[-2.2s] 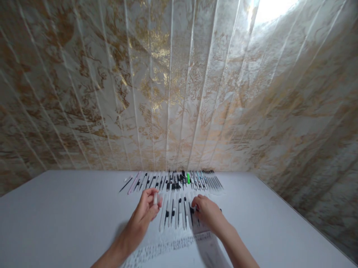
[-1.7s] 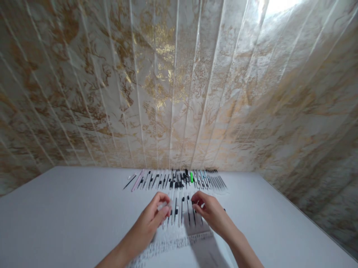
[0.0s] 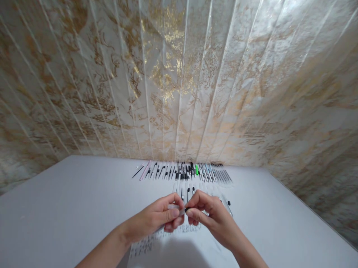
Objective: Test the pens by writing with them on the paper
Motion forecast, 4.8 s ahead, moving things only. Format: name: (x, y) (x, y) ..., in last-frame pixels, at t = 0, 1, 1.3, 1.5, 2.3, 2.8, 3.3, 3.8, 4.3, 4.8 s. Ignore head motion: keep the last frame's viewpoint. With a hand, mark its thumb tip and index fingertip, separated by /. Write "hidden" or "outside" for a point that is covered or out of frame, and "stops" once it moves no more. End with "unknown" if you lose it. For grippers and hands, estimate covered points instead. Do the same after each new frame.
clear pen with black end: (177, 211) (178, 208) (179, 209) (178, 208) (178, 204) (179, 201) (198, 226) (185, 242) (183, 240) (181, 241)
left hand: (182, 210)/(180, 212) (183, 210)/(185, 214) (182, 211)/(183, 213) (182, 210)/(183, 212) (181, 207)/(182, 210) (181, 203)/(184, 204) (155, 211)/(158, 212) (151, 227)/(151, 233) stops
right hand: (186, 209)/(191, 213) (186, 200)/(189, 222) (187, 200)/(190, 213) (188, 198)/(192, 212) (186, 199)/(191, 214) (187, 198)/(188, 214) (179, 236)/(176, 243) (165, 240)/(171, 248) (164, 238)/(169, 248) (163, 241)/(168, 249)

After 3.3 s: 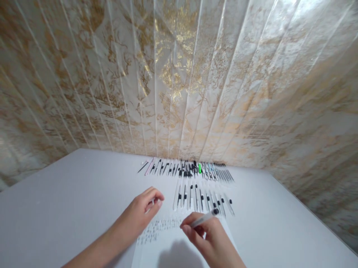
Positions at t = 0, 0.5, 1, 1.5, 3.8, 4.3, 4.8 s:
clear pen with black end: (202, 219) (184, 231) (179, 227) (178, 228) (238, 173) (234, 175) (234, 175)
black ink refill: (178, 197) (178, 197) (178, 197) (178, 197) (178, 197) (175, 194) (171, 191)
left hand: (162, 203)/(164, 205) (155, 219)/(156, 225) (155, 218)/(155, 225) (155, 219)/(155, 225) (176, 194)/(177, 189) (178, 191)/(181, 183) (163, 194)/(171, 191)
right hand: (184, 227)/(181, 234) (170, 232)/(175, 239) (168, 229)/(173, 239) (167, 232)/(172, 240) (231, 171)/(233, 173) (242, 181)/(239, 177) (243, 184)/(241, 180)

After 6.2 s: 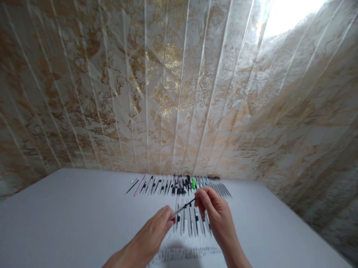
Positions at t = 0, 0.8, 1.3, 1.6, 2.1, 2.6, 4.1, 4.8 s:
clear pen with black end: (176, 214) (163, 221) (174, 218) (177, 221) (175, 218) stops
left hand: (173, 219)/(175, 228) (172, 212)/(178, 202) (171, 223)/(184, 217) (168, 226)/(183, 219) (164, 226)/(179, 216) (165, 226)/(179, 217) (165, 220)/(176, 222) (166, 220)/(176, 223)
right hand: (200, 191)/(196, 196) (176, 216)/(175, 219) (191, 224)/(188, 223) (191, 225)/(186, 224) (192, 220)/(185, 221) (192, 219)/(186, 220) (179, 211)/(184, 225) (177, 212)/(185, 227)

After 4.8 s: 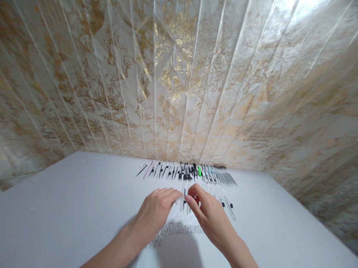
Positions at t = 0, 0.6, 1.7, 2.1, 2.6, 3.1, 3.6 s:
clear pen with black end: (182, 199) (183, 198) (184, 196) (208, 226) (185, 244) stops
clear pen cap: hidden hidden hidden (175, 200) (169, 194) (168, 193) (167, 196)
left hand: (174, 201)/(184, 203) (174, 200)/(183, 202) (184, 195)/(192, 187) (167, 203)/(177, 195) (166, 195)/(167, 198) stops
right hand: (186, 194)/(193, 208) (188, 194)/(193, 207) (167, 211)/(170, 221) (185, 218)/(183, 220) (167, 240)/(170, 247) (167, 247)/(169, 253) (169, 245)/(171, 253)

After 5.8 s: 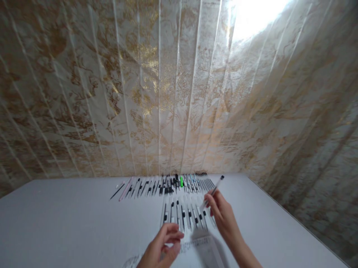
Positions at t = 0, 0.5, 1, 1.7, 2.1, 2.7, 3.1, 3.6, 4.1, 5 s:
clear pen with black end: (213, 191) (215, 183) stops
clear pen with black end: (162, 213) (162, 213) (162, 213) hidden hidden hidden (143, 231) (139, 230) (138, 233) (136, 234)
black ink refill: (165, 213) (165, 213) hidden hidden (154, 217) (151, 214) (155, 225) (159, 217) (152, 225) hidden
left hand: (180, 238)/(178, 234) (153, 228)/(157, 220) (162, 222)/(167, 207) (154, 225)/(163, 216) (145, 227)/(152, 215) (132, 223)/(139, 223) (137, 233)/(143, 237) (130, 237)/(143, 233) (133, 238)/(144, 234) (127, 244)/(141, 232)
right hand: (208, 195)/(207, 201) (211, 181)/(214, 182) (206, 198)/(204, 192) (196, 226)/(189, 220) (189, 229)/(181, 223) (163, 245)/(155, 238) (160, 222)/(158, 221) (177, 209)/(171, 215) (167, 217)/(160, 221) (148, 232)/(147, 231)

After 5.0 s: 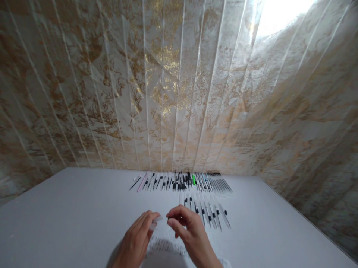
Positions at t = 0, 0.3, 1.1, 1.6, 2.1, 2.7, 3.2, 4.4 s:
clear pen with black end: (156, 221) (157, 222) (160, 231) (161, 229) (161, 233) (161, 232) (162, 228) outside
left hand: (148, 229)/(160, 221) (146, 233)/(162, 222) (153, 235)/(165, 234) (153, 232)/(162, 236) (155, 233)/(163, 238) (155, 233)/(163, 238) (155, 232)/(164, 235) (153, 251)/(171, 234)
right hand: (169, 220)/(167, 220) (171, 221)/(163, 220) (169, 231)/(167, 233) (165, 222)/(169, 233) (168, 220)/(172, 236) (169, 220)/(170, 230) (168, 217)/(172, 237) outside

